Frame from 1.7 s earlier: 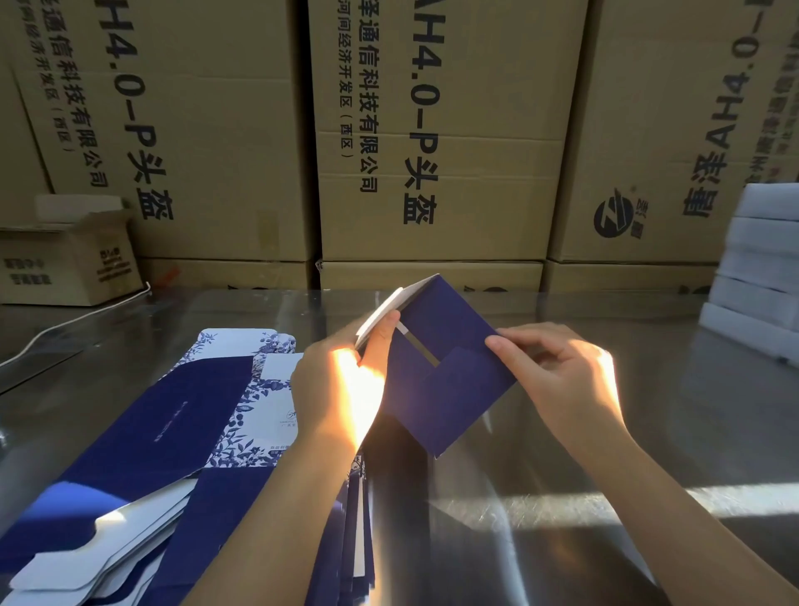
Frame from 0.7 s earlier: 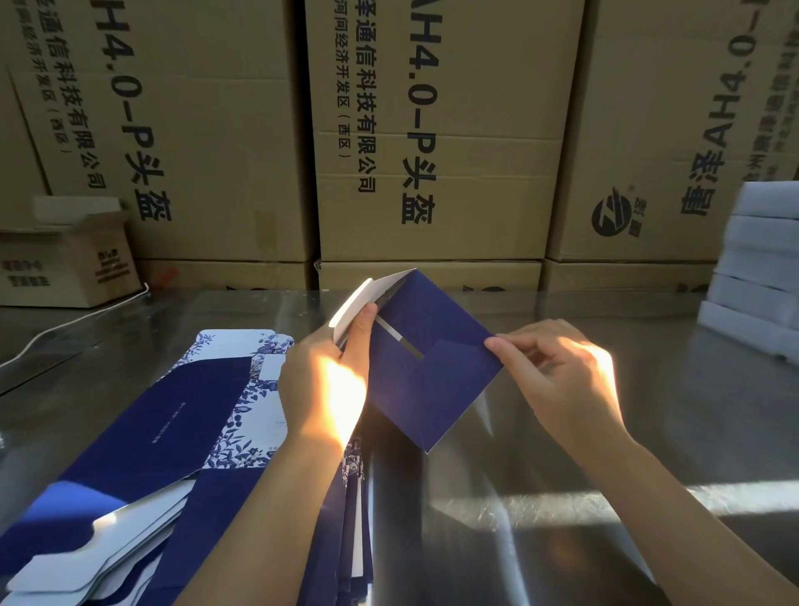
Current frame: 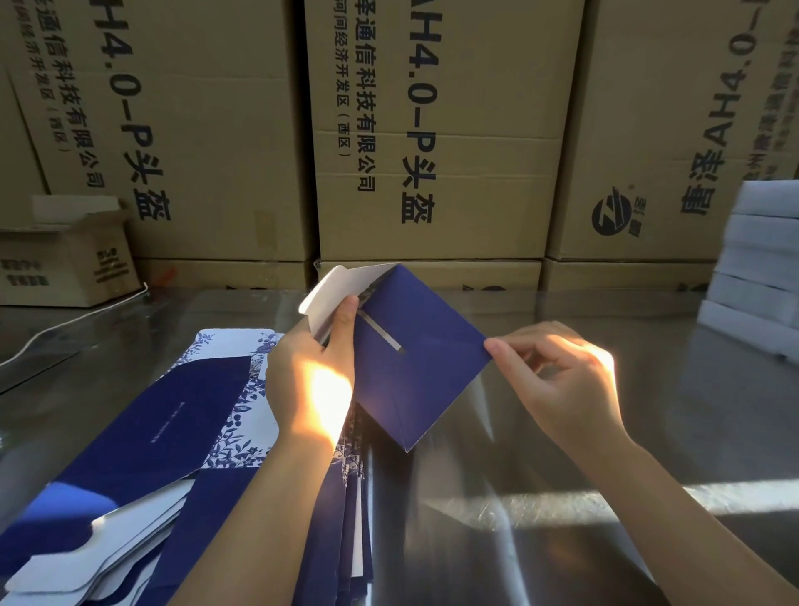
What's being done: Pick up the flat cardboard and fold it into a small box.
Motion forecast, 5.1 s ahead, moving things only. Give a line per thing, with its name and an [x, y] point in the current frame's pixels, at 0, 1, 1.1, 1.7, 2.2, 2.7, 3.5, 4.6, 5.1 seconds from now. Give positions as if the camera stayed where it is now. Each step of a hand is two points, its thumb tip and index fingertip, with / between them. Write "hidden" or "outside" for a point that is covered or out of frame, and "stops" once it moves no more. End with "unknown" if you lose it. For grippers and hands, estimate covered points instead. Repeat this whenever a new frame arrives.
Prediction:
blue and white floral cardboard box: [407, 352] [443, 367] [442, 379] [442, 382] [443, 392] [443, 390] [443, 401] [444, 385] [444, 384]
left hand: [345, 290]/[339, 338] [389, 310]/[384, 290] [377, 304]/[393, 293] [424, 354]/[427, 326] [444, 374]/[442, 352] [439, 400]/[448, 358] [443, 381]/[453, 372] [419, 382]/[422, 366] [413, 385]/[420, 361]
right hand: [493, 342]/[489, 352] [531, 308]/[490, 297] [535, 301]/[491, 311] [478, 357]/[468, 348] [466, 365]/[460, 356] [446, 400]/[444, 366] [449, 384]/[446, 371] [476, 384]/[477, 374] [484, 386]/[476, 365]

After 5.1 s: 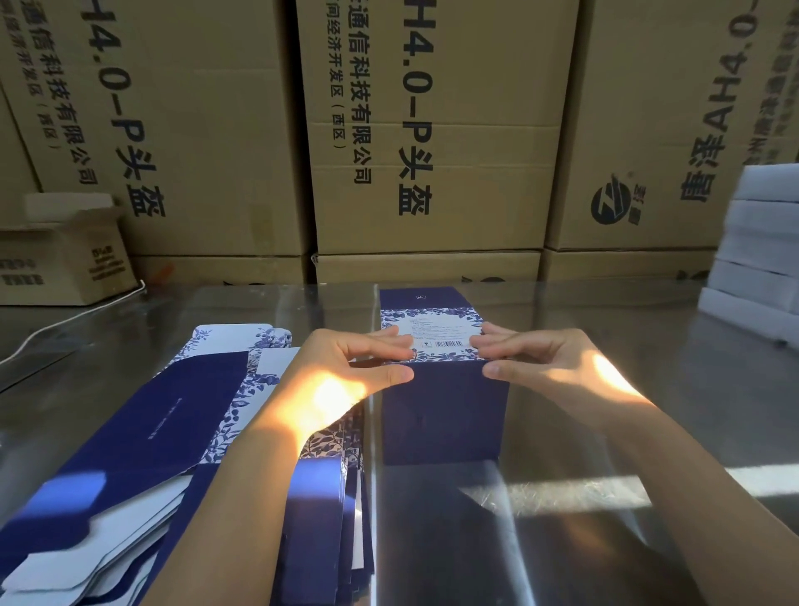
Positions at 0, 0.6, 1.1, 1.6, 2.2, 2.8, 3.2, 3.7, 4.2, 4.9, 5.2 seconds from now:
left hand: [412, 377]/[418, 352] [419, 365]/[426, 357] [443, 360]/[448, 351] [447, 359]/[449, 346] [409, 365]/[412, 344] [437, 401]/[440, 341] [432, 403]/[426, 338] [417, 383]/[411, 335] [430, 377]/[413, 330] [412, 384]/[406, 314] [410, 377]/[404, 315]
right hand: [483, 376]/[475, 356] [473, 367]/[468, 356] [447, 370]/[448, 358] [459, 364]/[460, 357] [485, 370]/[484, 354] [459, 409]/[459, 324] [450, 411]/[459, 339] [445, 390]/[460, 333] [454, 367]/[464, 334] [492, 328]/[487, 299] [469, 380]/[486, 311]

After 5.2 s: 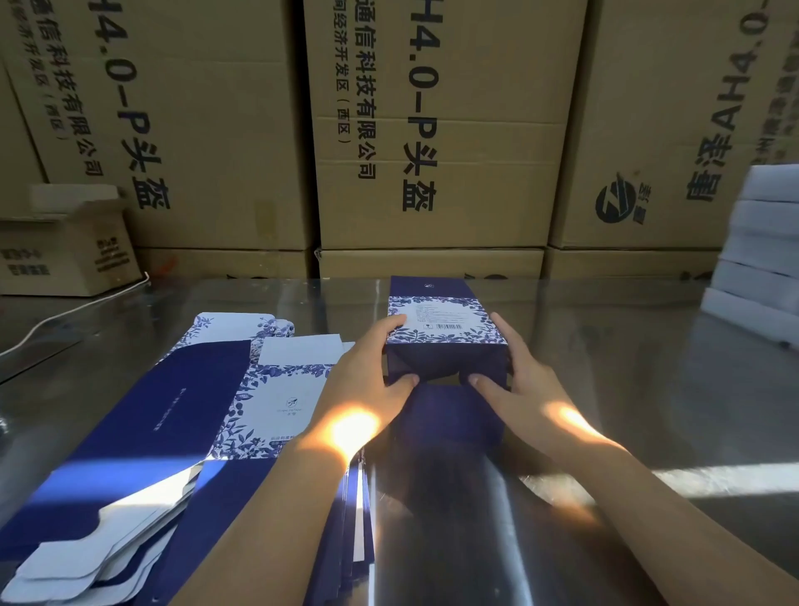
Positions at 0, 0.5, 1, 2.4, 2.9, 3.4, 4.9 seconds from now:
blue and white floral cardboard box: [446, 356] [447, 357] [445, 358] [440, 320] [469, 320] [469, 313] [479, 377]
left hand: [412, 371]/[407, 310] [418, 365]/[402, 311] [393, 316]/[391, 303] [396, 306]/[372, 289] [387, 272]/[420, 289] [409, 285]/[418, 274] [410, 348]/[423, 323]
right hand: [470, 375]/[488, 307] [468, 380]/[487, 301] [498, 324]/[479, 305] [517, 320]/[491, 318] [541, 281]/[475, 303] [522, 302]/[480, 309] [578, 298]/[550, 292]

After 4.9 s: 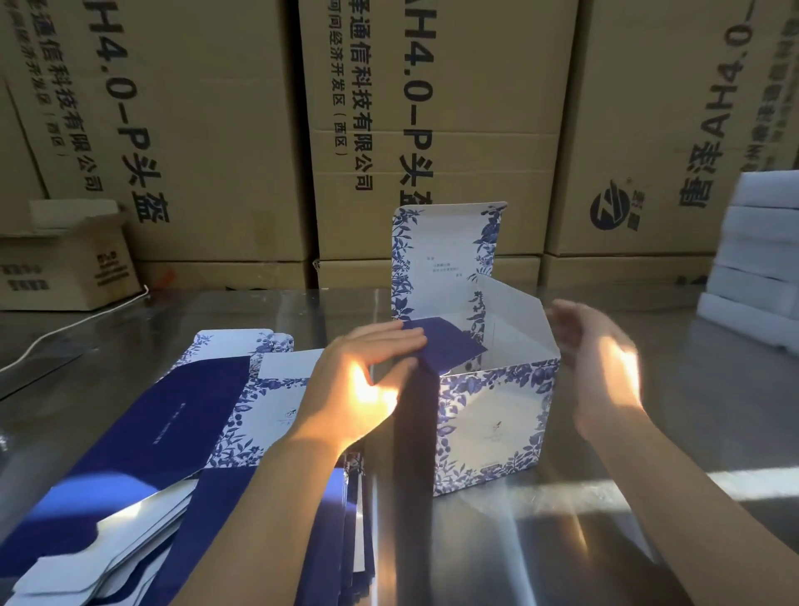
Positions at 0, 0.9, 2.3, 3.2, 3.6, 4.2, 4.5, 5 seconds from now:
blue and white floral cardboard box: [477, 387] [449, 382] [458, 384] [462, 381] [464, 379] [460, 377] stops
left hand: [408, 359]/[420, 334] [433, 348]/[432, 334] [443, 352]/[441, 356] [432, 351]/[433, 350] [432, 353]/[431, 352] [417, 353]/[417, 348] stops
right hand: [572, 307]/[545, 301] [465, 353]/[461, 354] [471, 356]/[464, 362] [474, 350]/[463, 351] [476, 350]/[466, 354] [481, 348]/[475, 350] [484, 346]/[480, 354] [487, 351]/[488, 357]

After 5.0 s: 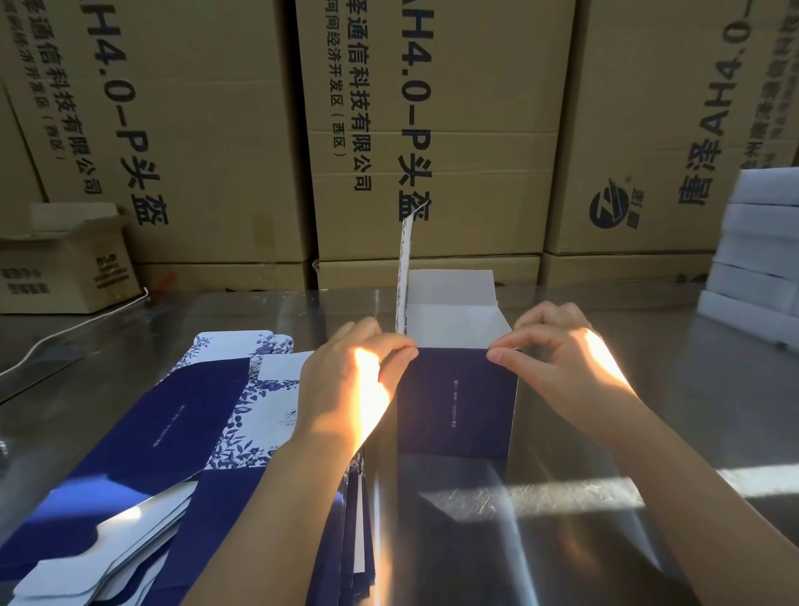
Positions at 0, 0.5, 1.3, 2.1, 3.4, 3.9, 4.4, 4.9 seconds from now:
blue and white floral cardboard box: [456, 377] [452, 376] [444, 377] [468, 380] [444, 395] [454, 396] stops
left hand: [411, 352]/[411, 347] [409, 348]/[407, 343] [394, 341]/[399, 337] [474, 440]/[395, 305] [370, 316]/[370, 329] [434, 341]/[435, 340] [447, 357]/[445, 351] [442, 357]/[443, 353]
right hand: [486, 351]/[487, 357] [486, 355]/[488, 359] [484, 356]/[486, 358] [569, 319]/[522, 341] [474, 366]/[462, 351] [464, 363]/[453, 363] [466, 356]/[457, 356] [463, 367]/[458, 358]

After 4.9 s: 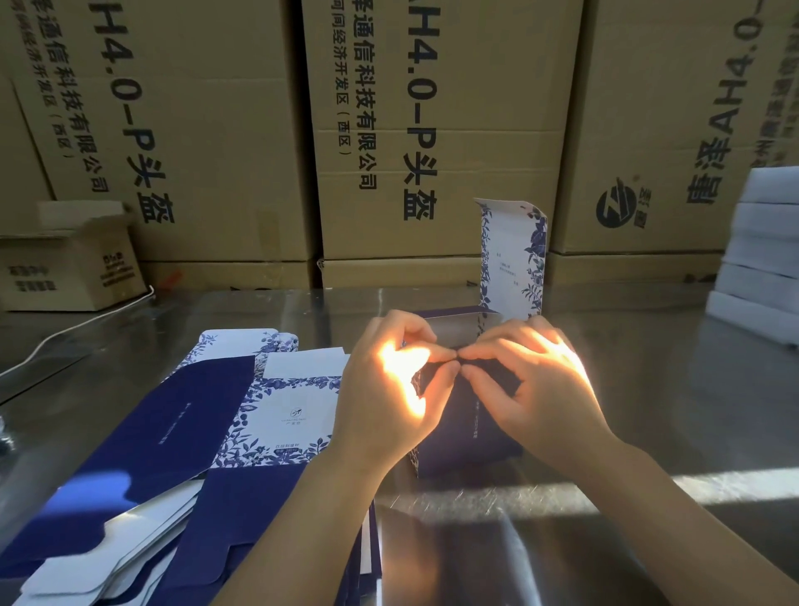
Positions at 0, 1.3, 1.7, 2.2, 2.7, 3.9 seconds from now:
left hand: [450, 356]/[451, 352] [448, 353]/[447, 355] [439, 356]/[436, 354] [437, 352]/[432, 351] [424, 352]/[422, 354] [418, 354]/[414, 352]
right hand: [471, 366]/[466, 357] [478, 356]/[472, 358] [483, 354]/[480, 357] [489, 349]/[485, 354] [495, 350]/[495, 353] [520, 345]/[507, 340]

